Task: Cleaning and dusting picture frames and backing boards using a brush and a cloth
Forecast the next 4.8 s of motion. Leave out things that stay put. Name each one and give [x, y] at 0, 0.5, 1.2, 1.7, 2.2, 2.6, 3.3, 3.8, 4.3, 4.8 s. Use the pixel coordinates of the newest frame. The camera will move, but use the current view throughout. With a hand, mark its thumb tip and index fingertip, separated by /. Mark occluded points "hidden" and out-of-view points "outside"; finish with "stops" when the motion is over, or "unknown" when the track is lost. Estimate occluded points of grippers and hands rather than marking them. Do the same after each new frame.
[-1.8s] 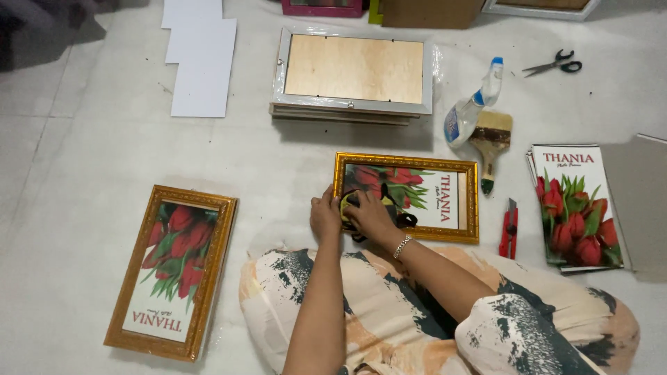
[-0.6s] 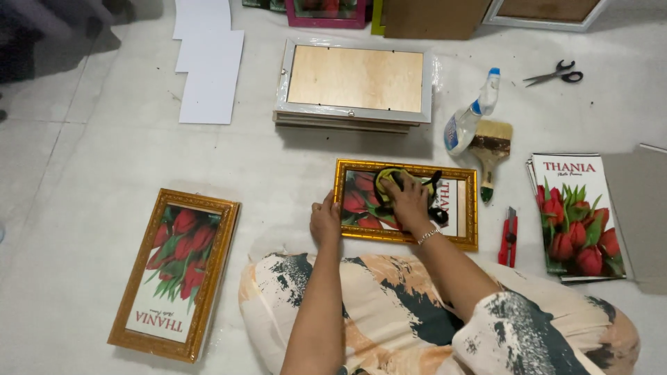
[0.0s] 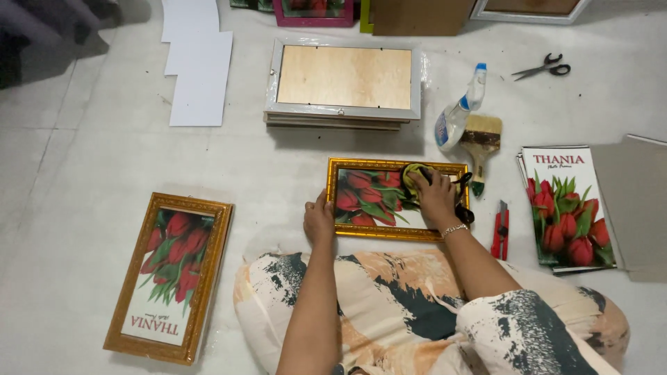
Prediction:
yellow and black cloth: [425, 185] [438, 210] [444, 218] [362, 215] [356, 213] [450, 226] [404, 201] [383, 193] [430, 191] [366, 184]
left hand: [329, 203]/[324, 192] [328, 204]/[325, 193] [328, 205]/[322, 196] [381, 219]/[366, 205] [364, 218]/[356, 199] [461, 227]/[464, 217] [414, 192]/[404, 189] [390, 191]/[384, 178] [437, 183]/[434, 175] [373, 178]/[371, 169]
right hand: [417, 188]/[409, 175] [437, 211]/[432, 200] [430, 220]/[443, 207] [402, 232]/[396, 202] [466, 226]/[475, 212] [487, 213]/[476, 206] [469, 219]/[475, 200] stops

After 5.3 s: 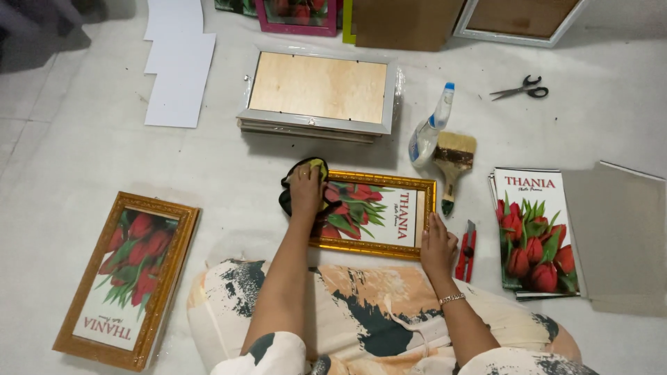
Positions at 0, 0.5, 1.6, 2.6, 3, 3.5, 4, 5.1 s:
yellow and black cloth: [306, 183] [302, 184] [320, 189] [415, 218] [410, 237] [301, 241] [305, 195] [296, 242]
left hand: [326, 183]/[317, 167] [315, 181]/[311, 166] [334, 184]/[329, 168] [430, 212]/[432, 204] [430, 246]/[433, 235] [309, 249]/[317, 238] [312, 188]/[305, 172] [301, 240]/[287, 221]
right hand: [424, 231]/[429, 211] [422, 232]/[426, 212] [421, 230]/[426, 210] [456, 221]/[465, 210] [462, 223]/[465, 213] [451, 224]/[461, 211] [435, 227]/[446, 211] [427, 230]/[431, 231]

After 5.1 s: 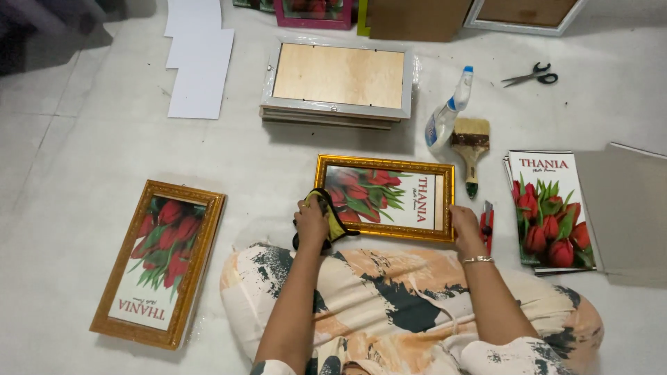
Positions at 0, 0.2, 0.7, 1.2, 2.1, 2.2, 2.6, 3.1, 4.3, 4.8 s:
yellow and black cloth: [322, 218] [323, 216] [432, 198] [346, 187] [325, 199] [342, 193] [406, 215] [378, 198] [431, 169] [373, 163]
left hand: [327, 216]/[313, 198] [327, 213]/[315, 196] [458, 203]/[448, 181] [365, 175]/[349, 170] [341, 187]/[327, 179] [358, 185]/[343, 177] [415, 231]/[414, 210] [392, 212]/[385, 190] [441, 181]/[443, 156] [377, 165]/[376, 148]
right hand: [448, 206]/[451, 209] [451, 200]/[449, 202] [456, 209]/[448, 204] [455, 203]/[454, 197] [452, 198]/[448, 196] [451, 199]/[447, 195] [452, 202]/[448, 199] [451, 196]/[449, 194] [447, 199]/[446, 193] [445, 196]/[443, 196]

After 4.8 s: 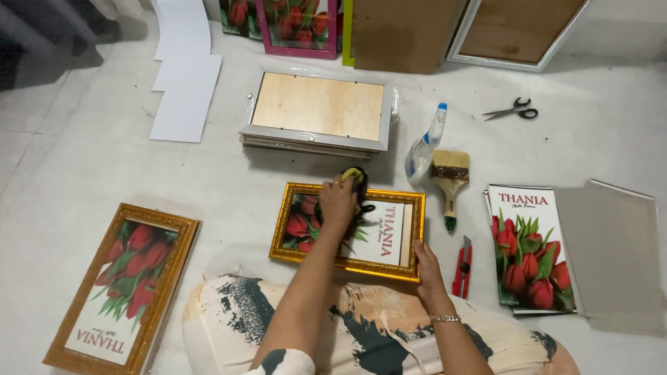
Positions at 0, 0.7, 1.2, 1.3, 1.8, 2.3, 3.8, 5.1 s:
yellow and black cloth: [349, 193] [277, 235] [377, 267] [405, 270] [428, 227] [424, 229] [332, 258] [428, 211]
left hand: [353, 195]/[352, 179] [289, 236]/[275, 228] [389, 283]/[385, 266] [412, 284]/[409, 263] [436, 231]/[437, 213] [433, 234]/[434, 219] [343, 263]/[336, 246] [436, 215]/[437, 204]
right hand: [413, 234]/[415, 232] [415, 232]/[416, 230] [424, 243]/[410, 239] [436, 242]/[411, 248] [453, 241]/[427, 237] [457, 240]/[417, 232] [431, 233]/[425, 230] [458, 227]/[436, 227]

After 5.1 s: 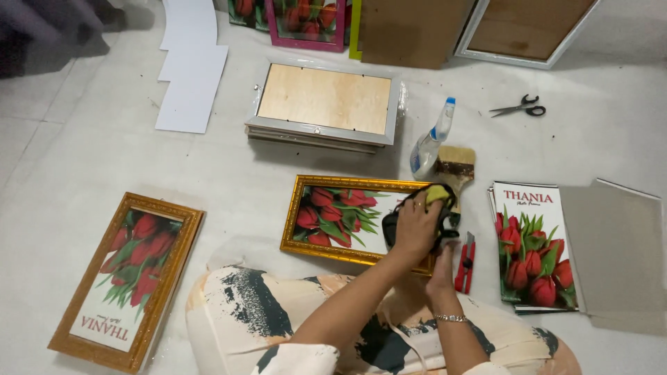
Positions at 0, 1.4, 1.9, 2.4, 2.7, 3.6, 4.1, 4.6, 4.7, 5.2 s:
gold picture frame with tulip print: [361, 223] [359, 229] [356, 229] [355, 234] [354, 239] [370, 214] [378, 223] [381, 231] [379, 236] [374, 250]
yellow and black cloth: [428, 209] [323, 203] [395, 237] [300, 217] [258, 212] [258, 220] stops
left hand: [436, 214]/[438, 203] [335, 209]/[326, 196] [406, 252]/[402, 232] [306, 225]/[301, 207] [269, 223]/[259, 205] [292, 198]/[295, 196] [292, 208]/[295, 196] [288, 216]/[293, 210] [275, 219]/[288, 216] [294, 238]/[292, 235]
right hand: [457, 224]/[436, 225] [427, 236]/[428, 231] [429, 238]/[426, 233] [420, 236]/[425, 231] [418, 241]/[420, 240] [456, 220]/[448, 210] [474, 227]/[458, 221] [474, 245]/[464, 245] [470, 250]/[460, 250] [455, 265]/[453, 261]

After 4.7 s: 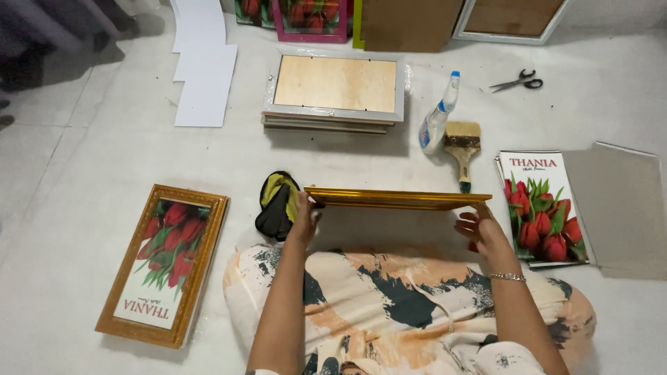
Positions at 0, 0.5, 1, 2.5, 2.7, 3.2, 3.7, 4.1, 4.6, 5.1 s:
gold picture frame with tulip print: [396, 198] [391, 214] [388, 196] [382, 188] stops
wide wooden paintbrush: [462, 149] [462, 149] [462, 149] [458, 140] [458, 140] [469, 178] [465, 183] [464, 181] [447, 139] [446, 174]
left hand: [300, 186]/[308, 188] [318, 203]/[313, 205] [323, 208]/[319, 193] [336, 223]/[311, 191] [337, 222]/[306, 189] [337, 223]/[304, 186] [315, 190]/[296, 188] stops
right hand: [483, 199]/[472, 204] [467, 220]/[465, 219] [453, 206]/[455, 200] [454, 188]/[453, 172] [457, 172]/[458, 164] [477, 159]/[488, 154] [453, 178]/[463, 181] [452, 182]/[454, 172] [435, 140]/[440, 130] [430, 171]/[442, 169]

